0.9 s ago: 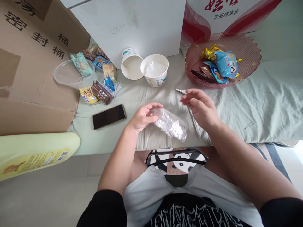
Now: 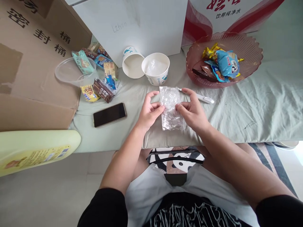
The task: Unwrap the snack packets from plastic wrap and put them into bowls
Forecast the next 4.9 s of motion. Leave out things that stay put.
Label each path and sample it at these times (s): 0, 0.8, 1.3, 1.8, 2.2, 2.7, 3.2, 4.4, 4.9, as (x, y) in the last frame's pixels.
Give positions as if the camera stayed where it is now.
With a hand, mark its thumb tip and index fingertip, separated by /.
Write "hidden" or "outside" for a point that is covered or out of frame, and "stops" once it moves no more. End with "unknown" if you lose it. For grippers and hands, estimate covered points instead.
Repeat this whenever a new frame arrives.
clear plastic wrap: (170, 108) (175, 104) (167, 106) (166, 107) (167, 103) (136, 92) (152, 65) hidden (158, 64)
left hand: (166, 107)/(160, 95) (176, 116)/(173, 104) (165, 108)/(167, 107) (164, 100)/(160, 105) (167, 103)/(163, 103) (138, 97)/(132, 100) (145, 69)/(150, 65) unknown
right hand: (175, 105)/(178, 93) (181, 113)/(175, 104) (174, 106)/(172, 106) (165, 111)/(168, 108) (168, 109)/(171, 110) (180, 101)/(177, 102) (180, 98)/(178, 99) (179, 102)/(171, 97) (174, 107)/(167, 104)

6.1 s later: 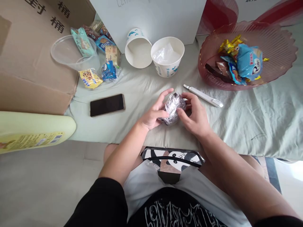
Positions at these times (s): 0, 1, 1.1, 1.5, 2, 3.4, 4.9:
white utility knife: (204, 96) (199, 93) (199, 93) (199, 88) (183, 104) (197, 99) (195, 100)
brown snack packet: (173, 107) (166, 100) (165, 100) (165, 100) (167, 102) (156, 94) (170, 105)
clear plastic wrap: (173, 107) (166, 100) (165, 100) (165, 99) (169, 100) (155, 92) (167, 104)
left hand: (170, 115)/(174, 89) (163, 101)/(154, 82) (163, 102)/(155, 84) (168, 108)/(158, 84) (170, 107)/(161, 87) (157, 101)/(143, 83) (145, 95)/(144, 94)
right hand: (177, 109)/(180, 96) (197, 101)/(198, 91) (198, 101)/(198, 92) (201, 97)/(195, 92) (186, 105)/(178, 102) (198, 102)/(194, 98) (200, 105)/(197, 95)

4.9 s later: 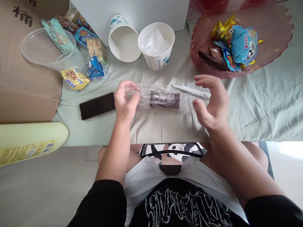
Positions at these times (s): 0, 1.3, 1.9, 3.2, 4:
brown snack packet: (165, 100) (167, 98) (163, 106) (206, 36) (206, 36)
clear plastic wrap: (161, 99) (167, 116) (165, 121) (178, 114) (152, 110)
left hand: (137, 91)/(136, 90) (153, 108)/(155, 94) (151, 103)/(148, 106) (156, 104)/(153, 105) (124, 88)/(122, 84)
right hand: (195, 97)/(192, 87) (188, 107)/(185, 96) (169, 119)/(158, 106) (238, 53)/(245, 28) (176, 110)/(172, 95)

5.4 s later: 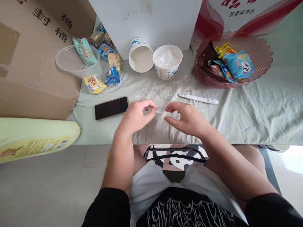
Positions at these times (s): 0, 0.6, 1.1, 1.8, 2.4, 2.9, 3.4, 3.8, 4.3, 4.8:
clear plastic wrap: (163, 104) (160, 106) (160, 106) (173, 102) (169, 103) (169, 105) (168, 106) (170, 108) (169, 113) (174, 124)
left hand: (154, 111)/(157, 111) (131, 92)/(128, 94) (135, 96)/(132, 95) (144, 94)/(142, 97) (141, 98)/(140, 100) (139, 101)/(138, 95) (143, 96)/(144, 95) (154, 106)/(157, 101) (148, 104)/(147, 92) (164, 115)/(165, 103)
right hand: (167, 117)/(165, 113) (178, 122)/(169, 102) (183, 111)/(181, 114) (209, 89)/(206, 95) (198, 100)/(200, 94) (200, 101)/(200, 95) (193, 104)/(188, 102) (185, 109)/(181, 109) (189, 109)/(186, 108) (181, 113)/(182, 97)

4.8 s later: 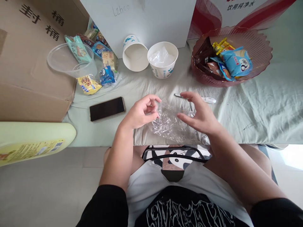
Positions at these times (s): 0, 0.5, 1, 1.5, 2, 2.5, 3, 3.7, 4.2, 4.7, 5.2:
clear plastic wrap: (169, 125) (165, 151) (165, 113) (180, 110) (178, 124) (178, 115) (177, 103) (173, 100) (173, 109) (170, 106) (169, 109)
left hand: (159, 116)/(160, 104) (155, 144)/(156, 130) (145, 87)/(148, 85) (172, 112)/(171, 107) (163, 105)/(161, 108) (160, 106)/(160, 105) (168, 111)/(168, 102) (159, 104)/(159, 100) (161, 109)/(158, 102) (158, 111)/(158, 114) (158, 110)/(157, 111)
right hand: (177, 114)/(178, 98) (170, 144)/(159, 129) (174, 114)/(171, 114) (187, 107)/(180, 106) (185, 106)/(185, 105) (197, 98)/(190, 97) (185, 103)/(189, 100) (190, 101)/(186, 102) (186, 102)/(189, 97) (181, 109)/(179, 109) (180, 108)/(178, 104)

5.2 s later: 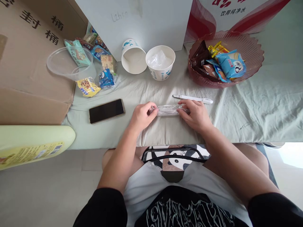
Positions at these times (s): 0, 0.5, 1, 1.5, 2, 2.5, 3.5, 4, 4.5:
clear plastic wrap: (168, 110) (168, 113) (175, 108) (172, 111) (168, 116) (151, 101) hidden hidden (161, 61)
left hand: (157, 111)/(156, 112) (158, 110)/(162, 107) (170, 113)/(170, 110) (170, 115)/(167, 109) (169, 116)/(166, 106) (152, 101)/(145, 102) (163, 69)/(166, 68) (161, 63)/(164, 62) (107, 79)/(107, 74)
right hand: (179, 109)/(177, 105) (176, 116)/(172, 104) (171, 115)/(173, 116) (170, 113)/(167, 107) (169, 114)/(171, 110) (178, 104)/(178, 100) (177, 103)/(172, 102) (176, 105)/(170, 105) (166, 116)/(162, 118)

